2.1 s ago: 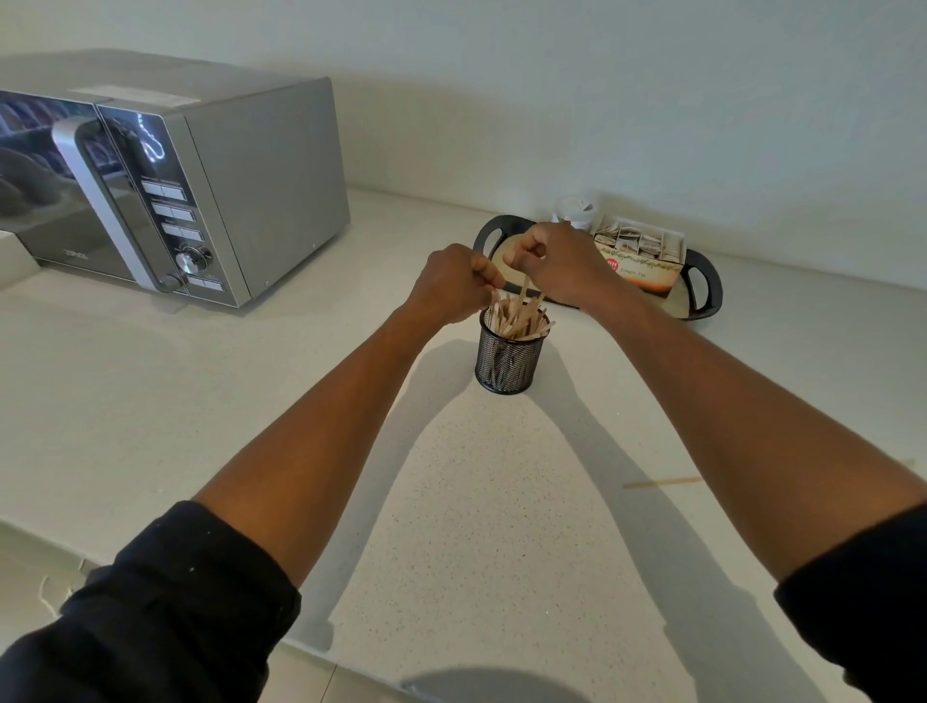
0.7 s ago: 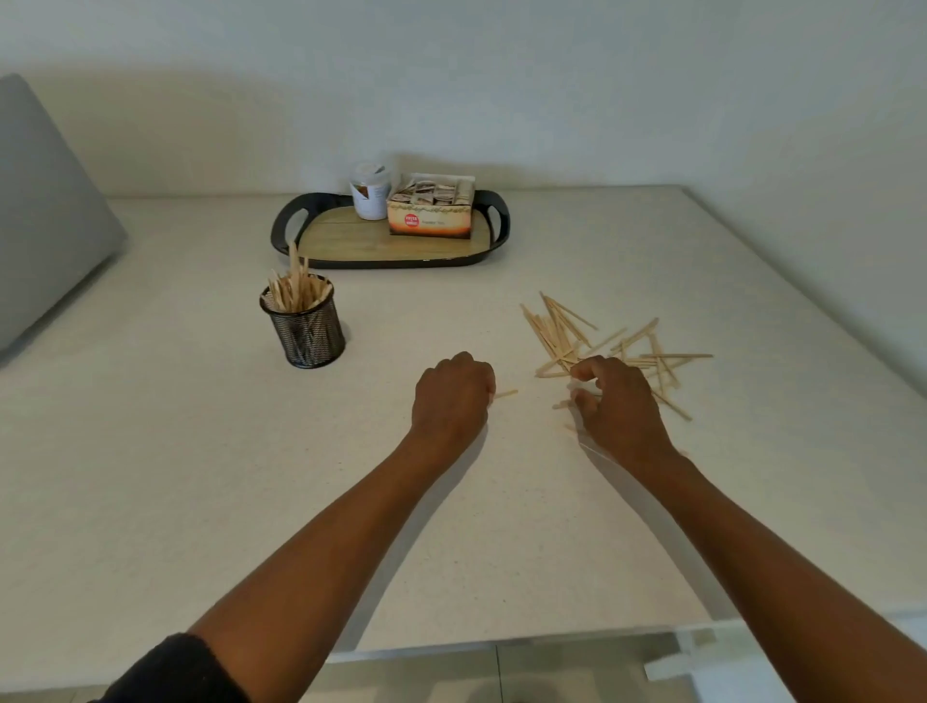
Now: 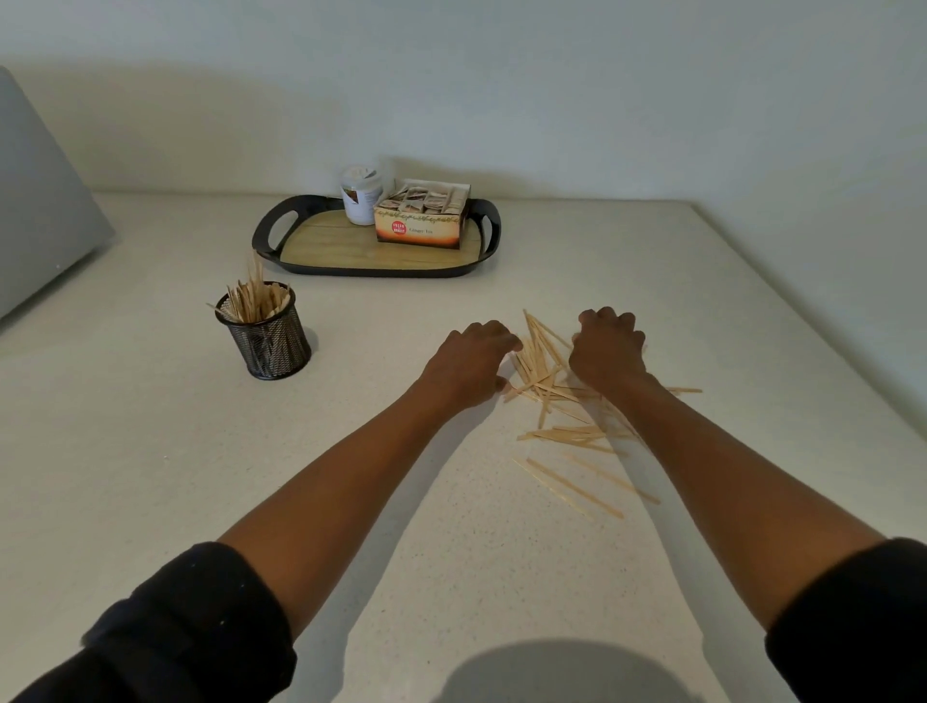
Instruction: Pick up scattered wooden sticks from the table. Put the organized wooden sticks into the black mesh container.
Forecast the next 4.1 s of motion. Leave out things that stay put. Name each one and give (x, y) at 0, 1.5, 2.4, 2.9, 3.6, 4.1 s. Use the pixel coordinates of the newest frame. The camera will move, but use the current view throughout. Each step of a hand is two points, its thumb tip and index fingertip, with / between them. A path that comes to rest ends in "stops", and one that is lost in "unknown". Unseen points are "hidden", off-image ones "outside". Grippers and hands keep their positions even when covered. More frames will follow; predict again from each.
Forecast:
bunch of wooden sticks: (542, 362) (501, 374) (506, 386) (475, 353) (373, 293) (229, 219)
left hand: (506, 385)/(518, 343) (481, 364)/(484, 373) (483, 371)/(484, 372) (439, 350)/(439, 356) (357, 323)/(364, 339) (215, 223)/(230, 242)
right hand: (584, 341)/(589, 329) (522, 365)/(515, 366) (522, 366)/(514, 372) (527, 323)/(543, 314) (353, 289)/(369, 306) (203, 180)/(239, 195)

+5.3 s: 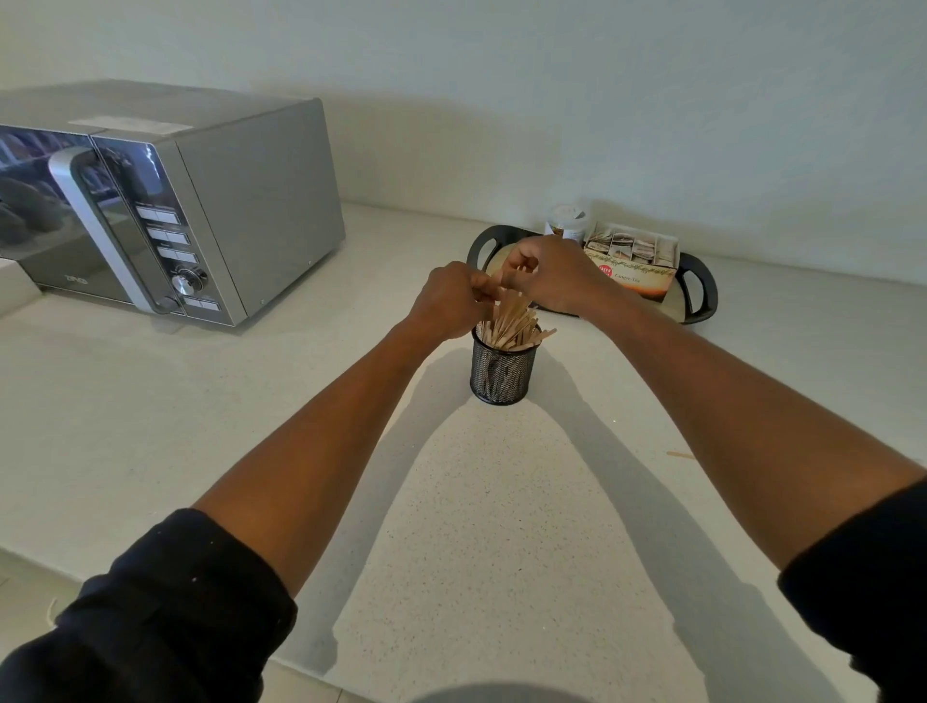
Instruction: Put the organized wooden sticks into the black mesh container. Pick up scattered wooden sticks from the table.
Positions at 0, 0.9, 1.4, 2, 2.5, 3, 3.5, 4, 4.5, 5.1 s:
bunch of wooden sticks: (892, 507) (892, 507) (892, 507) (867, 498) (844, 472) (854, 482) (850, 485) (850, 486) (817, 451) (740, 385)
left hand: (497, 311)/(496, 295) (609, 318)/(629, 313) (782, 548)/(776, 480) (847, 546)/(819, 457) (841, 485)/(833, 442) (840, 471)/(832, 467) (830, 469)/(823, 470) (847, 476)/(837, 477) (768, 435)/(762, 446) (715, 392)/(704, 408)
right hand: (495, 273)/(507, 277) (683, 309)/(667, 309) (846, 565)/(861, 512) (863, 552)/(887, 488) (851, 496)/(852, 451) (867, 493)/(855, 476) (892, 485)/(870, 481) (882, 490)/(868, 489) (863, 448)/(847, 434) (765, 402)/(745, 423)

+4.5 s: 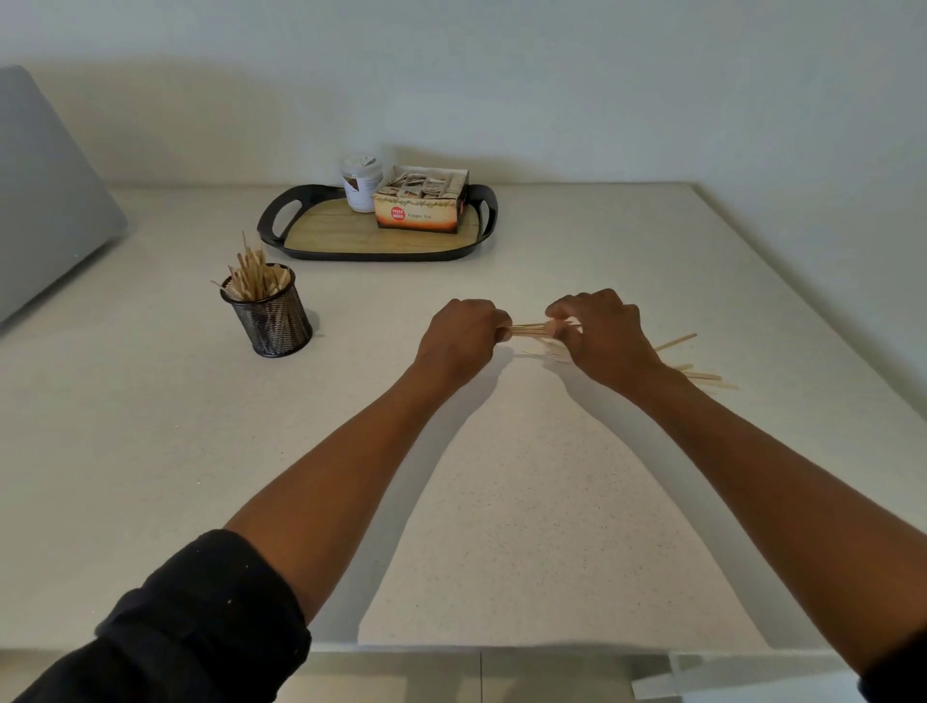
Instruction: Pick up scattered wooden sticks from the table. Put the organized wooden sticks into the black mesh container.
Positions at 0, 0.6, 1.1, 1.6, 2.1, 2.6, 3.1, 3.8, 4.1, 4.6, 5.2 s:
bunch of wooden sticks: (532, 329) (441, 285) (382, 257) (195, 152) (207, 178) (228, 231) (240, 265) hidden hidden hidden hidden
bunch of wooden sticks: (687, 373) (687, 373) (687, 373) (687, 373) (687, 373) (687, 373) (687, 373) (687, 373) (687, 373) (630, 372) (591, 364)
left hand: (494, 325)/(495, 336) (423, 295)/(423, 312) (366, 279)/(376, 296) (190, 165)/(198, 195) (214, 203)/(224, 215) (227, 252)/(231, 234) (211, 231)/(224, 218) (410, 370)/(414, 339) (440, 367)/(434, 359) (493, 352)/(506, 354) (521, 331)/(512, 328)
right hand: (555, 317)/(553, 310) (458, 294)/(460, 318) (371, 258)/(381, 276) (179, 133)/(204, 156) (195, 172)/(213, 182) (213, 231)/(231, 228) (224, 197)/(232, 202) (466, 365)/(463, 350) (591, 404)/(587, 378) (672, 385)/(670, 366) (691, 353)/(675, 342)

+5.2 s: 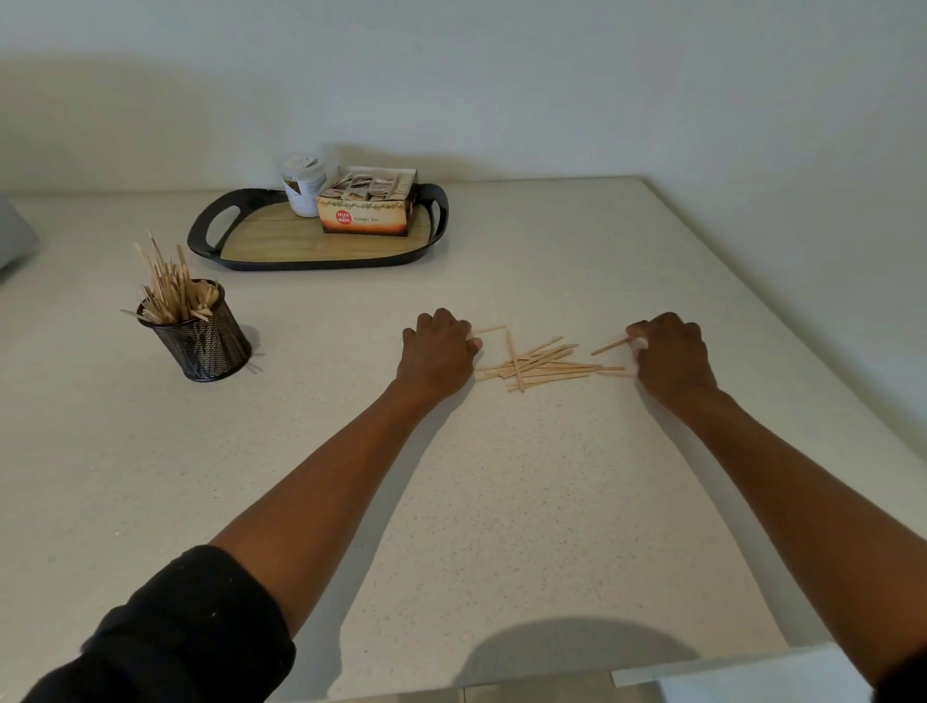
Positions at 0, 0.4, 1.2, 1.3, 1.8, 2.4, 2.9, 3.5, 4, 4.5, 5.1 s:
bunch of wooden sticks: (547, 368) (549, 363) (540, 368) (539, 369) (542, 370) (533, 370) (473, 308) (321, 282) (113, 206) (56, 176) (111, 264)
left hand: (474, 338)/(465, 335) (540, 375)/(515, 349) (518, 356)/(524, 363) (519, 358)/(525, 365) (520, 362)/(519, 370) (507, 368)/(510, 375) (439, 313)/(448, 325) (317, 306)/(322, 323) (135, 226)/(129, 243) (88, 216)/(88, 221) (126, 272)/(126, 265)
right hand: (645, 350)/(630, 340) (575, 351)/(580, 352) (561, 363)/(551, 370) (560, 358)/(552, 366) (553, 368)/(551, 367) (550, 363)/(550, 372) (497, 274)/(507, 255) (304, 273)/(327, 286) (105, 175)/(133, 192) (59, 162)/(94, 173) (97, 238)/(129, 238)

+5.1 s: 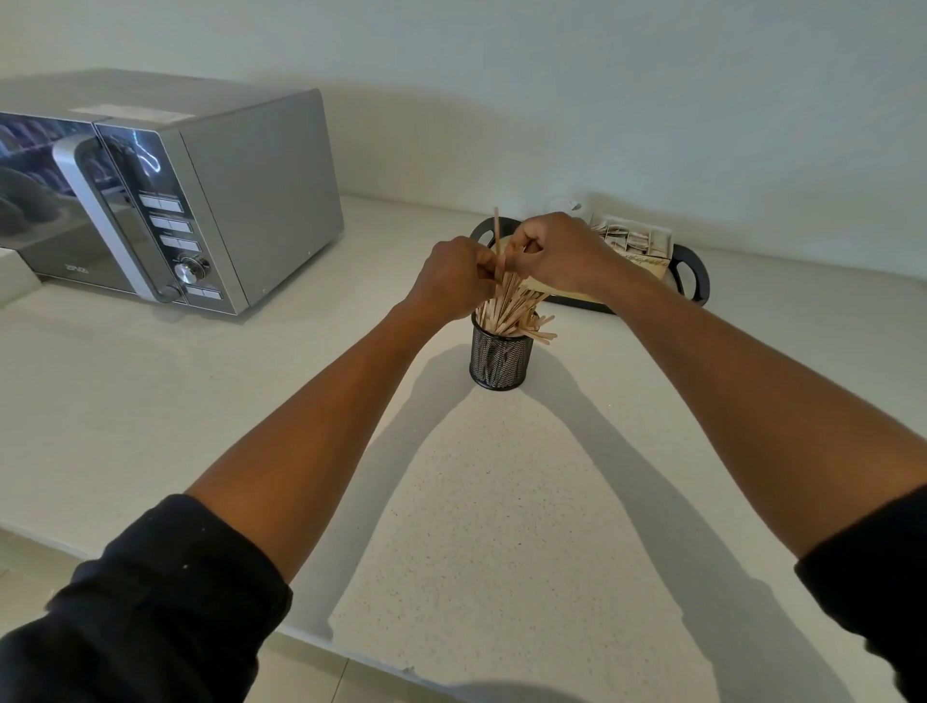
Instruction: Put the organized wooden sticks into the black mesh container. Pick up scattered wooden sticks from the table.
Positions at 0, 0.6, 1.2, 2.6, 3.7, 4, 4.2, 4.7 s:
bunch of wooden sticks: (503, 283) (507, 296) (519, 317) hidden hidden hidden hidden hidden
thin wooden stick: hidden (509, 373) (509, 373) (480, 409) (554, 364) (551, 248) (526, 251) (504, 271)
left hand: (498, 289)/(499, 284) (495, 279)/(500, 269) (525, 274)/(518, 240) (461, 399)/(467, 401) (538, 352)/(537, 347) (532, 226)/(533, 229) (523, 244)/(515, 243) (494, 267)/(499, 261)
right hand: (498, 260)/(514, 263) (515, 240)/(508, 239) (561, 243)/(568, 219) (548, 420)/(548, 403) (560, 310)/(558, 313) (551, 182)/(546, 189) (531, 205)/(522, 208) (519, 246)/(523, 243)

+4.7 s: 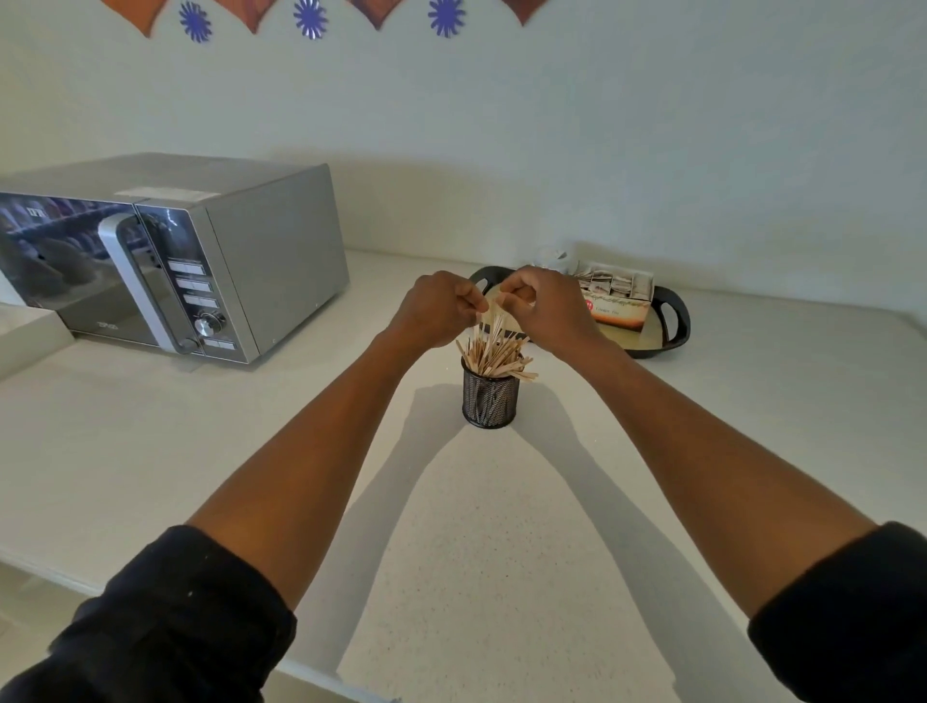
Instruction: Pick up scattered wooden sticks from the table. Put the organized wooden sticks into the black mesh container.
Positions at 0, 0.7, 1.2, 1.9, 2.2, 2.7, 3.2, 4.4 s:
thin wooden stick: (484, 319) (493, 459) (484, 447) (499, 457) (506, 465) (526, 456) (561, 349) (486, 331)
left hand: (478, 315)/(482, 309) (496, 320)/(496, 321) (475, 455)/(464, 455) (477, 473)/(467, 466) (477, 470)/(467, 466) (499, 459)/(496, 456) (522, 368)/(520, 367) (474, 313)/(484, 312)
right hand: (498, 297)/(502, 294) (666, 378)/(660, 377) (664, 460)/(657, 458) (768, 496)/(762, 484) (759, 494)/(753, 481) (637, 461)/(631, 448) (551, 332)/(559, 318) (496, 318)/(489, 322)

